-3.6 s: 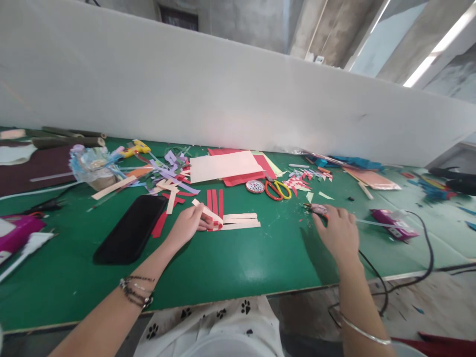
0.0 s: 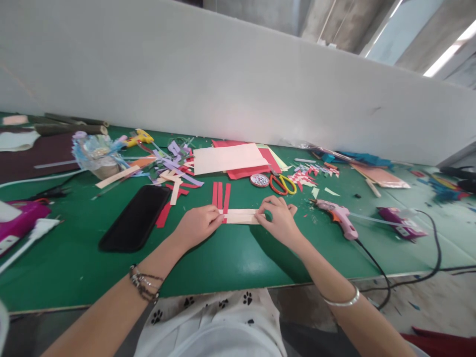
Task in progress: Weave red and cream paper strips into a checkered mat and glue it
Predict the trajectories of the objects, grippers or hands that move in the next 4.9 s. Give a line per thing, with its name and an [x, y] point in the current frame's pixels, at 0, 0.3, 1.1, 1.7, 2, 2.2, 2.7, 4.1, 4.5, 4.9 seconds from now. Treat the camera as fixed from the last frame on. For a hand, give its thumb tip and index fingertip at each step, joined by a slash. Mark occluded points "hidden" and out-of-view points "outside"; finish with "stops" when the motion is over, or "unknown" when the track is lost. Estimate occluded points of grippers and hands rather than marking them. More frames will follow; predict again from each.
left hand: [223, 216]/[220, 223] [223, 216]/[219, 223] [222, 216]/[219, 223] [223, 218]/[219, 223] [222, 222]/[221, 226] [222, 225]/[221, 228] [219, 229]/[224, 226] [217, 227]/[223, 227] [215, 232]/[223, 224] [216, 248]/[216, 219]
right hand: [257, 213]/[260, 218] [260, 213]/[262, 219] [261, 217]/[266, 224] [260, 217]/[264, 222] [276, 212]/[275, 214] [265, 218]/[259, 214] [236, 230]/[229, 222] [271, 230]/[261, 226] [269, 230]/[260, 226] [267, 228]/[258, 216]

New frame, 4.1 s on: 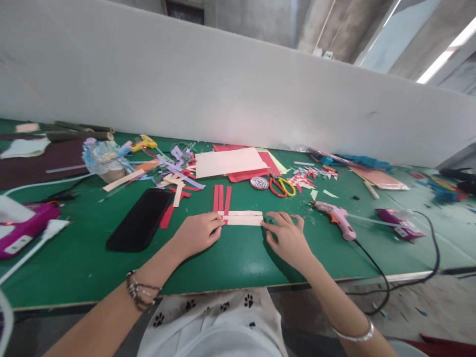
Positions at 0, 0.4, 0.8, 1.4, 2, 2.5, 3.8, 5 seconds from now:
red and cream woven paper strips: [229, 214] [229, 214] [229, 214] [226, 224] stops
left hand: [219, 227]/[225, 228] [217, 232]/[224, 225] [217, 248]/[218, 220] [220, 265]/[224, 232] [224, 247]/[228, 223] [230, 237]/[232, 216] [228, 214]/[230, 224] [213, 223]/[210, 231]
right hand: [271, 231]/[262, 227] [269, 231]/[261, 227] [267, 228]/[259, 217] [247, 232]/[226, 217] [247, 227]/[231, 222] [242, 224]/[242, 225] [244, 221]/[236, 220] [277, 226]/[272, 213]

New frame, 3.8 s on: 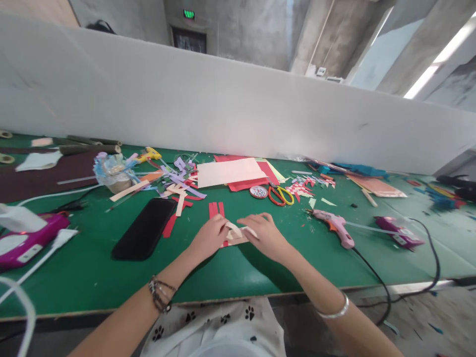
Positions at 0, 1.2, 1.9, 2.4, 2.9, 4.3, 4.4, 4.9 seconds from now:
light pink hot glue gun: [335, 223] [335, 223] [335, 219] [266, 217] [257, 219] [282, 214] [284, 214] [290, 214]
left hand: [229, 223]/[231, 233] [215, 232]/[212, 240] stops
right hand: [244, 230]/[237, 229] [276, 234]/[272, 222] [339, 231]/[344, 229] [267, 233]/[276, 223] [265, 235]/[268, 223] [293, 228]/[293, 219] [294, 228]/[295, 219] [299, 228]/[301, 220]

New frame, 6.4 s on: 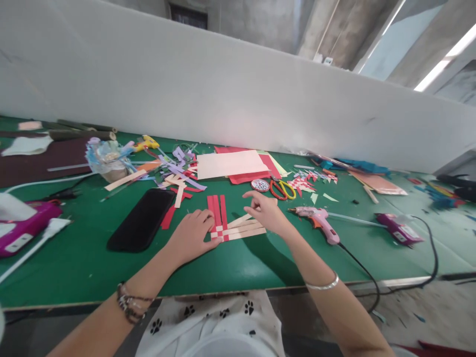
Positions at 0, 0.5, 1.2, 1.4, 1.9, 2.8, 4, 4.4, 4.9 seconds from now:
left hand: [221, 237]/[210, 233] [223, 237]/[228, 236] [224, 237]/[228, 237] [224, 237]/[229, 237] [223, 238]/[229, 237] [223, 238]/[228, 237] [219, 239]/[228, 223] [218, 239]/[225, 223] [218, 240]/[224, 220]
right hand: [246, 208]/[242, 200] [257, 217]/[251, 212] [263, 218]/[254, 219] [264, 218]/[255, 221] [260, 218]/[255, 222] [237, 242]/[239, 227] [250, 237]/[248, 221] [249, 236]/[249, 222] [234, 243]/[235, 226]

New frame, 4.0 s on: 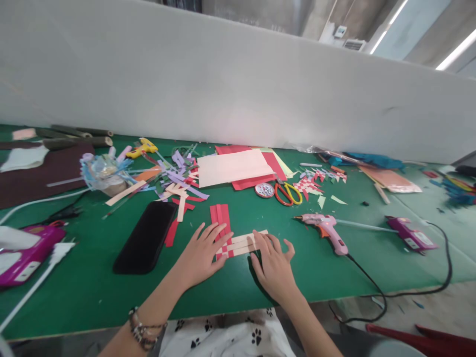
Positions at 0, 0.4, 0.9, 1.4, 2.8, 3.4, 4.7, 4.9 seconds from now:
left hand: [224, 253]/[233, 235] [224, 253]/[230, 235] [223, 254]/[229, 232] [224, 254]/[230, 235] [224, 254]/[229, 246] [224, 253]/[229, 247] [222, 254]/[221, 227] [224, 253]/[218, 225]
right hand: [255, 251]/[253, 234] [255, 250]/[254, 234] [240, 259]/[240, 239] [234, 263]/[236, 242] [232, 263]/[233, 243] [253, 249]/[254, 235] [255, 246]/[256, 225] [241, 247]/[240, 223]

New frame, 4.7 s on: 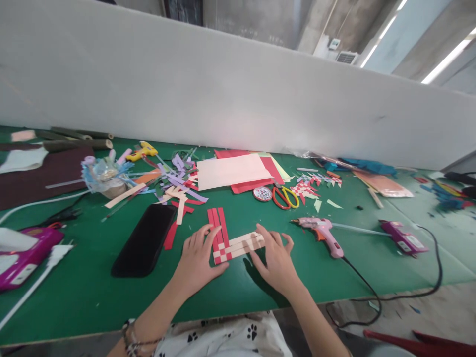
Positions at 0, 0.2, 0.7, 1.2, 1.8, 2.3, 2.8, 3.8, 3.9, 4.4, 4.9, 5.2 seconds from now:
red and cream woven paper strips: [229, 243] [228, 244] [228, 241] [228, 241] [228, 239] [224, 238] [223, 224] [223, 220] [223, 218] [222, 212] [221, 213] [220, 202]
left hand: [222, 257]/[221, 229] [224, 256]/[218, 228] [218, 251]/[217, 222] [217, 251]/[214, 223] [217, 244]/[205, 217] [212, 230]/[209, 210] [222, 214]/[225, 189] [225, 212]/[216, 221] [224, 212]/[215, 220] [228, 209]/[224, 213] [229, 214]/[223, 215] [232, 219]/[227, 209]
right hand: [255, 249]/[255, 228] [241, 250]/[240, 226] [227, 226]/[214, 202] [224, 220]/[212, 208] [223, 217]/[219, 192] [228, 217]/[219, 194] [224, 209]/[225, 212] [228, 206]/[232, 213] [229, 204]/[231, 213] [228, 200]/[227, 208] [226, 200]/[227, 207] [227, 191]/[227, 198]

